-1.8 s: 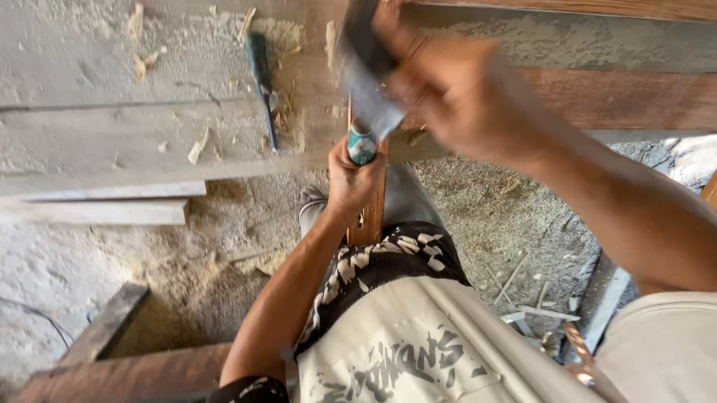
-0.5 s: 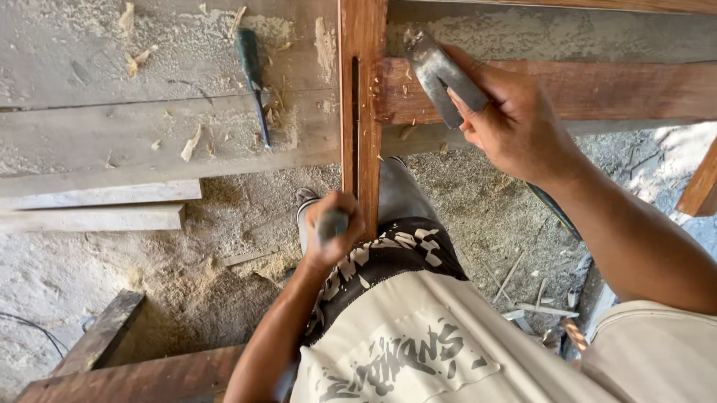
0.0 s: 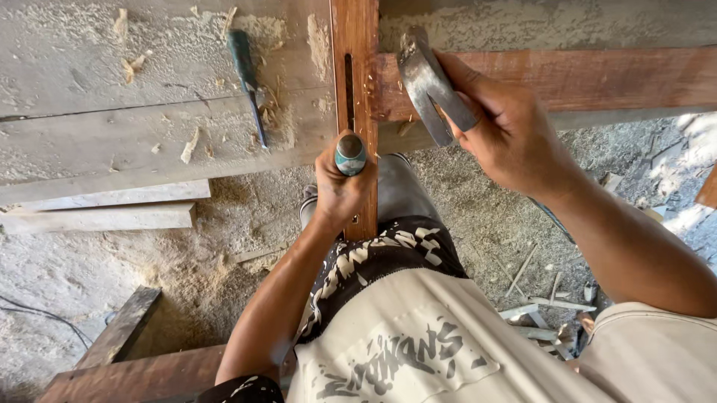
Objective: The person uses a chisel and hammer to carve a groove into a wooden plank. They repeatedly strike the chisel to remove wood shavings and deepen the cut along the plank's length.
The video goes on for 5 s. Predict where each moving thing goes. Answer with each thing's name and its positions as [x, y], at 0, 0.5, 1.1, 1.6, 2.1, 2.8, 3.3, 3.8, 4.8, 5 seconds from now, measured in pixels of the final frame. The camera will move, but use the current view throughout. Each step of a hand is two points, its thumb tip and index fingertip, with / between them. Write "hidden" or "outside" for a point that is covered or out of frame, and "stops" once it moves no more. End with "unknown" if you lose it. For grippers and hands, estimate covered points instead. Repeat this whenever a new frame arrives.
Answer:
teal-handled chisel: [350, 157] [362, 138] [357, 132] [356, 158] [365, 143] [368, 164] [376, 150] [352, 149] [362, 168] [348, 211]
claw hammer: [431, 85] [377, 89] [400, 55] [453, 76] [391, 102] [397, 86] [449, 95] [425, 111] [460, 44] [454, 89]
left hand: [371, 161]/[364, 160] [380, 155]/[387, 139] [379, 155]/[376, 148] [376, 164]/[369, 163] [389, 150]/[389, 136] [386, 171]/[384, 159] [387, 157]/[394, 135] [369, 153]/[363, 150] [364, 160]/[362, 156] [373, 205]/[366, 202]
right hand: [452, 111]/[437, 68] [417, 113]/[400, 66] [416, 70]/[405, 69] [475, 79]/[456, 36] [417, 114]/[408, 73] [423, 86]/[411, 37] [471, 110]/[460, 59] [458, 124]/[442, 74] [454, 49]/[429, 33] [485, 114]/[464, 69]

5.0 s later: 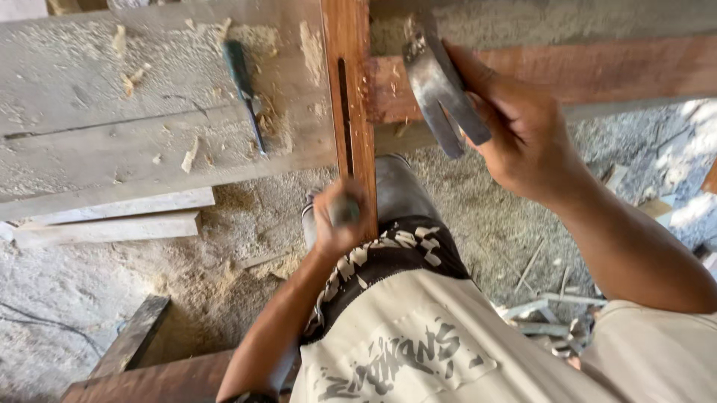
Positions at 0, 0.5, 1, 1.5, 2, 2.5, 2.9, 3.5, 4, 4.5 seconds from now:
teal-handled chisel: [344, 210] [356, 139] [350, 127] [344, 116] [358, 248] [365, 207] [334, 160] [334, 149] [347, 100] [342, 223]
claw hammer: [439, 85] [457, 90] [366, 110] [366, 35] [400, 63] [427, 67] [390, 79] [289, 86] outside outside
left hand: [369, 204]/[362, 201] [374, 151]/[370, 150] [373, 148]/[370, 134] [368, 134]/[364, 134] [376, 220]/[367, 224] [385, 211]/[376, 205] [355, 161]/[350, 159] [356, 139]/[351, 135] [368, 124]/[362, 122] [350, 183]/[348, 189]
right hand: [471, 109]/[449, 65] [491, 112]/[480, 64] [388, 100]/[372, 49] [371, 67]/[358, 27] [438, 76]/[420, 33] [451, 83]/[438, 34] [421, 100]/[409, 52] [341, 110]/[303, 69] [384, 88]/[350, 44] [444, 16]/[431, 17]

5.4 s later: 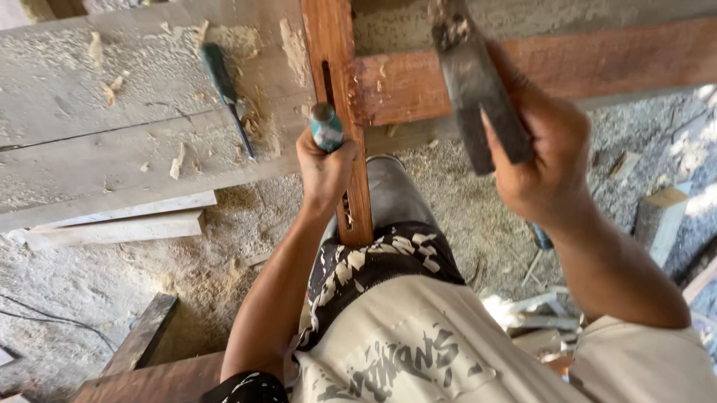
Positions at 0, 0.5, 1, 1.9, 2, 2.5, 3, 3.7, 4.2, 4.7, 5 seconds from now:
teal-handled chisel: [326, 129] [300, 115] [293, 198] [329, 150] [332, 147] [334, 177] [342, 176] [319, 193] [319, 153] [327, 139] [332, 132]
claw hammer: [474, 85] [465, 92] [457, 106] [445, 118] [431, 116] [334, 136] [414, 63] [473, 121] [442, 113] [359, 98] [364, 67]
left hand: [348, 151]/[345, 147] [328, 134]/[322, 125] [344, 182]/[333, 181] [356, 157]/[350, 151] [357, 157]/[350, 152] [359, 154]/[351, 135] [327, 174]/[351, 182] [355, 178]/[346, 177] [349, 157]/[341, 153] [370, 134]/[364, 123] [335, 124]/[342, 120]
right hand: [489, 104]/[473, 65] [474, 117]/[469, 70] [465, 132]/[464, 86] [471, 148]/[480, 79] [465, 152]/[476, 79] [377, 148]/[361, 87] [436, 108]/[425, 61] [481, 121]/[478, 72] [474, 140]/[463, 92] [398, 134]/[382, 72] [395, 127]/[386, 40]

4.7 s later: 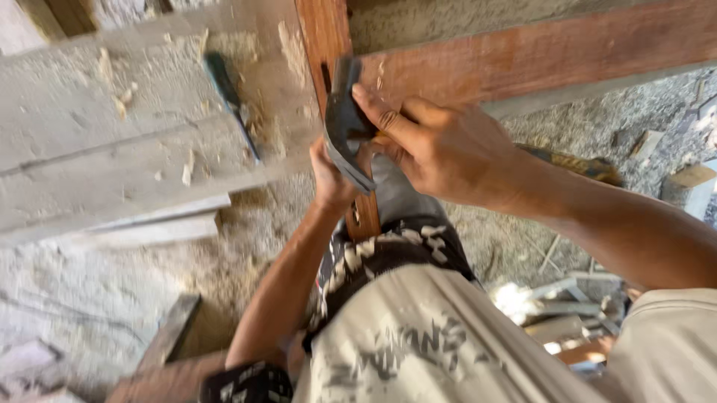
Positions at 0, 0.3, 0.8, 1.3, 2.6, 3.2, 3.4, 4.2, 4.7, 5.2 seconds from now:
teal-handled chisel: [327, 160] [331, 152] [329, 157] [300, 219] [336, 149] [337, 247] [338, 293] [335, 172] [348, 197] [361, 220]
claw hammer: [347, 123] [344, 99] [426, 86] [432, 134] [317, 146] [312, 166] [417, 115] [435, 136] [349, 169] [389, 113]
left hand: [366, 153]/[360, 143] [334, 145]/[340, 140] [327, 149]/[336, 153] [334, 193]/[323, 191] [353, 165]/[330, 140] [354, 174]/[349, 168] [351, 238]/[347, 244] [358, 174]/[350, 173] [357, 168]/[351, 148] [372, 204]/[369, 204]
right hand: [387, 154]/[366, 99] [378, 149]/[362, 74] [446, 119]/[425, 62] [443, 134]/[435, 85] [339, 196]/[298, 156] [353, 170]/[322, 125] [429, 129]/[407, 85] [462, 160]/[452, 117] [385, 190]/[363, 136] [417, 150]/[397, 100]

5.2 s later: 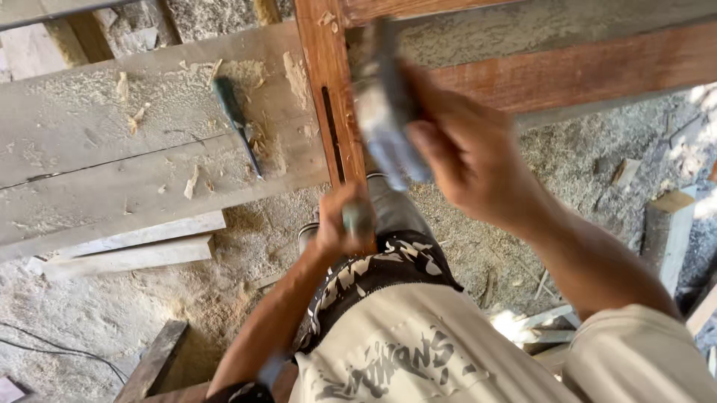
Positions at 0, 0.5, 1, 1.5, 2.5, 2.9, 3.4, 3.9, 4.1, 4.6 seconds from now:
teal-handled chisel: [356, 218] [373, 254] [309, 176] [324, 166] [336, 164] [340, 164] [316, 103] [318, 138] [322, 142] hidden
claw hammer: [385, 103] [451, 132] [473, 138] [443, 153] [313, 133] [371, 79] [442, 119] [446, 129] [439, 139] [344, 137]
left hand: [367, 202]/[364, 202] [379, 229]/[373, 225] [342, 171]/[330, 170] [350, 164]/[338, 163] [351, 149]/[345, 137] [360, 181]/[355, 178] [340, 126]/[339, 124] [349, 144]/[341, 139] [350, 148]/[343, 144] [361, 151]/[354, 134]
right hand: [411, 138]/[393, 91] [468, 159]/[460, 119] [473, 164]/[463, 141] [453, 167]/[448, 126] [353, 158]/[319, 100] [387, 111]/[375, 60] [465, 139]/[456, 93] [471, 150]/[468, 104] [463, 160]/[461, 105] [379, 160]/[353, 104]

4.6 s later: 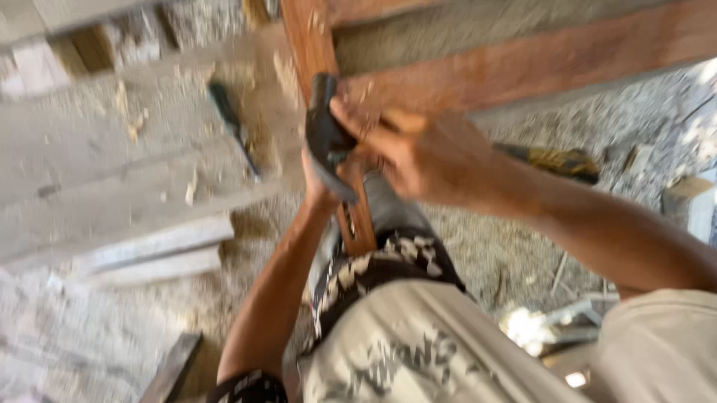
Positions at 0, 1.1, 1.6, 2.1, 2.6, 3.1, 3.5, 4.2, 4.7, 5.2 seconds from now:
teal-handled chisel: hidden [351, 181] [355, 174] [339, 139] [338, 143] [331, 148] [338, 151] [349, 155] [298, 200] [317, 165]
claw hammer: [327, 134] [429, 111] [443, 118] [445, 121] [430, 136] [353, 130] [324, 117] [439, 93] [441, 99] [404, 118]
left hand: [353, 148]/[345, 131] [372, 178]/[366, 182] [376, 161]/[368, 167] [368, 143]/[355, 145] [364, 144]/[351, 151] [361, 150]/[353, 152] [357, 144]/[351, 144] [363, 166]/[361, 168] [338, 179]/[327, 189] [345, 156]/[332, 163]
right hand: [364, 156]/[334, 101] [455, 127]/[446, 85] [458, 137]/[451, 88] [463, 145]/[455, 102] [456, 156]/[449, 113] [379, 150]/[360, 87] [350, 134]/[330, 70] [451, 114]/[437, 76] [456, 126]/[446, 82] [422, 139]/[411, 91]

